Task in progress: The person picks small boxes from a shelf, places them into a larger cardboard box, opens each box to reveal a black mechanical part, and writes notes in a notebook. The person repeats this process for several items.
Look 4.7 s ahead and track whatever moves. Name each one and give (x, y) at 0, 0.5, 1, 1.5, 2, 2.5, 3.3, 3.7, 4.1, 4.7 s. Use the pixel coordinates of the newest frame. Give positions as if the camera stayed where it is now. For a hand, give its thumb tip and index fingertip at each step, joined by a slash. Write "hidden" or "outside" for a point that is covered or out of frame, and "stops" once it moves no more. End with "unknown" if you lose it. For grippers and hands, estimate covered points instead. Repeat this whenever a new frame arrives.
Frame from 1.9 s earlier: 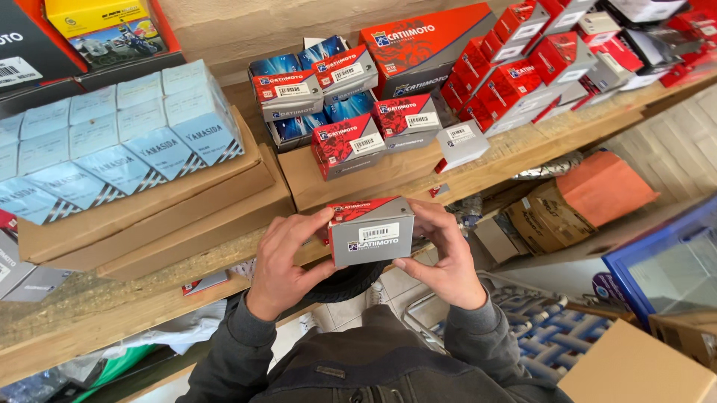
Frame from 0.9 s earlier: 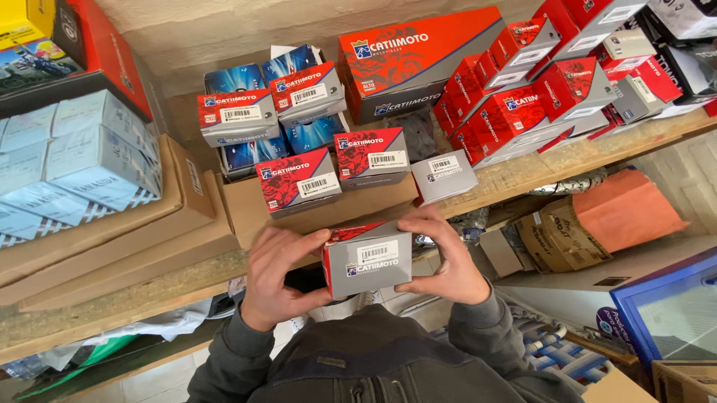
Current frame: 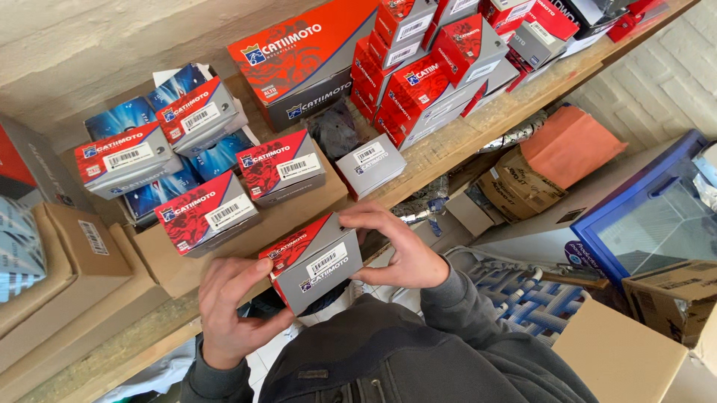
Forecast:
small red and grey Catimoto box: (314, 263) (367, 240) (393, 222) (394, 175) (353, 110) (277, 50) (278, 46) (280, 43) (280, 44) (278, 51)
left hand: (293, 304)/(265, 264) (357, 280)/(329, 241) (382, 257)/(360, 218) (397, 228)/(352, 166) (345, 155)/(313, 111) (262, 65)/(244, 20) (262, 65)/(254, 49) (259, 59)/(252, 44) (261, 61)/(254, 46) (254, 68)/(253, 51)
right hand: (352, 272)/(345, 221) (405, 245)/(398, 196) (425, 230)/(422, 180) (428, 186)/(441, 154) (399, 110)/(406, 96) (371, 120)/(372, 103) (364, 136)/(363, 124) (361, 137)/(358, 127) (360, 144)/(355, 135) (363, 144)/(358, 138)

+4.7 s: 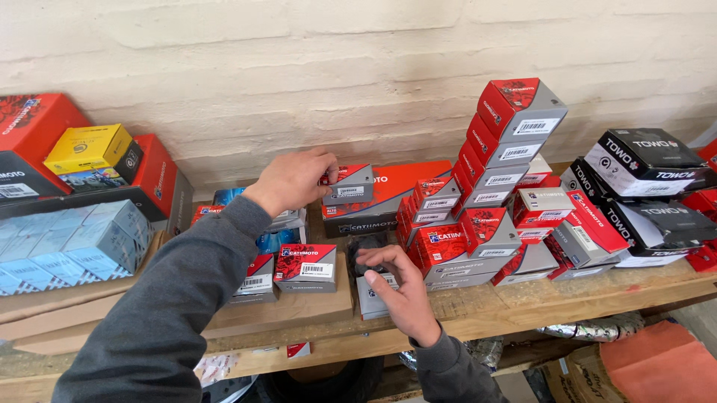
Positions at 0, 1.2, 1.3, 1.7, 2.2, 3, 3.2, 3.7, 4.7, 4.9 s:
small red and grey Catimoto box: (348, 185) (349, 194) (350, 199) (367, 233) (375, 248) (367, 245) (367, 245) (367, 245) hidden hidden
left hand: (326, 191)/(329, 181) (335, 207)/(331, 191) (338, 210)/(333, 195) (357, 237)/(355, 225) (367, 237)/(365, 225) (370, 365)/(375, 356) (378, 375)/(383, 373) outside unknown
right hand: (369, 273)/(369, 267) (381, 278)/(382, 274) (385, 281)/(386, 277) (393, 292)/(393, 290) (396, 297)/(397, 296) (402, 308)/(403, 305) (401, 325)/(400, 322) outside unknown

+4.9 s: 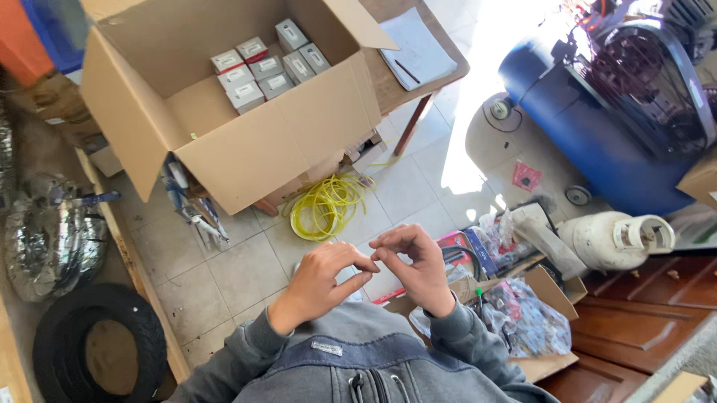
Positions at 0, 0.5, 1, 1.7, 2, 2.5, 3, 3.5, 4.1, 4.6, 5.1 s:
left hand: (374, 273)/(376, 271) (327, 246)/(326, 242) (315, 247)/(316, 246) (364, 221)/(360, 227) (367, 183)/(364, 188) (223, 107)/(225, 107) (219, 97)/(220, 98) (215, 97)/(216, 98) (202, 100)/(205, 101) stops
right hand: (376, 251)/(385, 246) (385, 229)/(401, 240) (379, 220)/(383, 219) (413, 200)/(412, 200) (423, 180)/(420, 177) (350, 105)/(346, 103) (300, 93)/(302, 87) (282, 122)/(271, 104) (275, 127)/(267, 107) (273, 117)/(264, 101) (277, 119)/(264, 101)

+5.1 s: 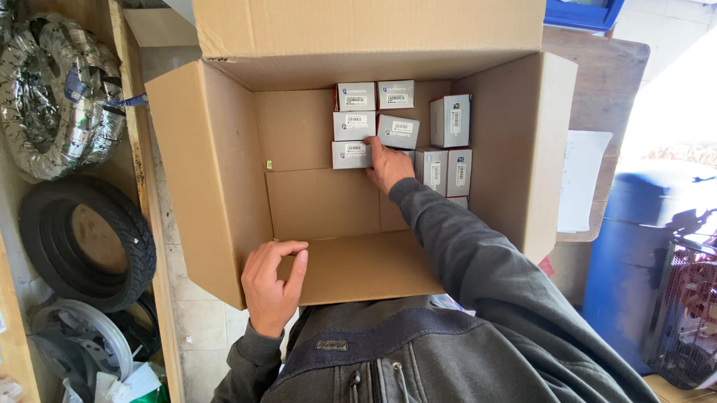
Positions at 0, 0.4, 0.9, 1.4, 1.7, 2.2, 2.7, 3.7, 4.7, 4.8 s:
small red and grey Catimoto box: (352, 154) (352, 158) (348, 168) (359, 217) (454, 342) outside outside (686, 398) outside outside
left hand: (303, 249)/(306, 248) (302, 248)/(305, 247) (302, 249)/(304, 247) (306, 264)/(310, 257) (395, 358)/(391, 262) outside/(592, 357) outside/(655, 386) (654, 372)/(632, 324) (683, 298)/(674, 256) (683, 287)/(673, 250)
right hand: (370, 172)/(369, 143) (367, 172)/(369, 144) (368, 180)/(362, 158) (367, 210)/(372, 185) (477, 301)/(499, 265) outside/(657, 373) outside (649, 383)/(669, 347) outside outside

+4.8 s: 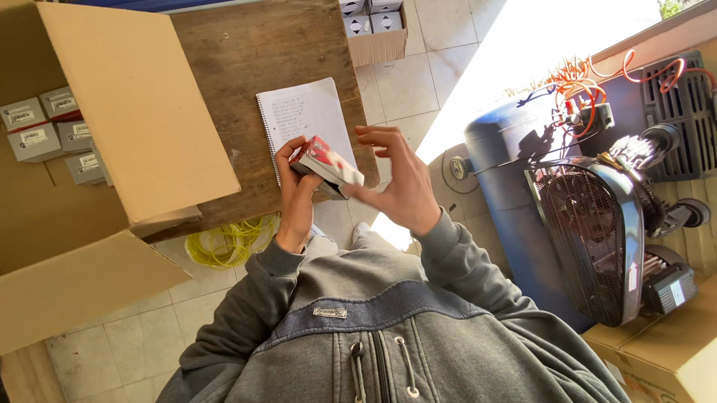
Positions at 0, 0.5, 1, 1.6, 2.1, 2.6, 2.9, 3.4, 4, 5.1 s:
small red and grey Catimoto box: (326, 167) (323, 145) (340, 124) (314, 115) (292, 118) (308, 113) (322, 101) (305, 86) (293, 96) (289, 93)
round black mechanical part: hidden (319, 155) (342, 130) (320, 132) (292, 127) (306, 125) (324, 119) (308, 93) (296, 106) (301, 98)
left hand: (320, 173)/(302, 140) (294, 145)/(297, 115) (312, 114)/(318, 94) (289, 109)/(280, 97) (241, 112)/(241, 117) (267, 118)/(263, 122) (296, 122)/(314, 124) (279, 110)/(268, 67) (308, 123)/(249, 77) (284, 99)/(275, 67)
right hand: (338, 189)/(361, 138) (350, 124)/(348, 124) (363, 134)/(349, 106) (354, 123)/(341, 86) (320, 115)/(333, 113) (334, 88)/(329, 92) (347, 76)/(339, 84) (342, 78)/(359, 100) (336, 101)/(341, 54) (297, 123)/(298, 96)

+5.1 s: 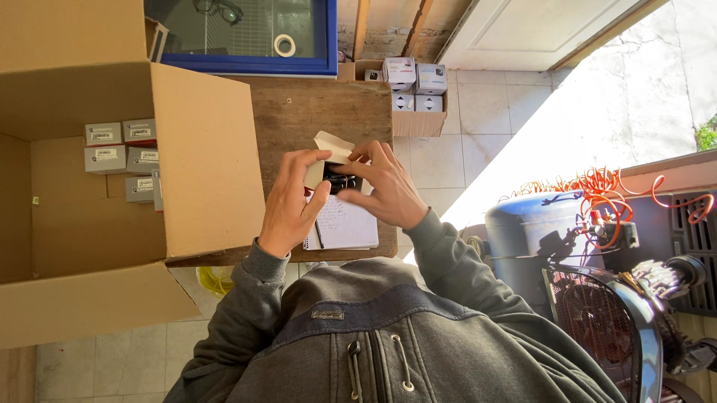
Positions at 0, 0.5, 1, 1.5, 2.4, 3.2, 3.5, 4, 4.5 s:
small red and grey Catimoto box: (333, 170) (346, 186) (349, 175) (340, 160) (345, 149) stops
round black mechanical part: (342, 179) (353, 194) (366, 182) (388, 158) (352, 162) (332, 185) (342, 181) (347, 174) (355, 182)
left hand: (328, 179)/(327, 151) (343, 203)/(345, 176) (347, 182)/(342, 162) (331, 167)/(322, 156) (357, 173)/(354, 148) (295, 172)/(315, 189) (317, 169)/(331, 151) (340, 190)/(325, 143) (333, 186)/(341, 158)
right hand: (333, 199)/(339, 174) (341, 210)/(349, 191) (373, 190)/(371, 174) (396, 164)/(394, 163) (388, 160)/(379, 178) (357, 191)/(355, 188) (351, 202)/(365, 180) (349, 205)/(373, 171) (354, 192)/(365, 161)

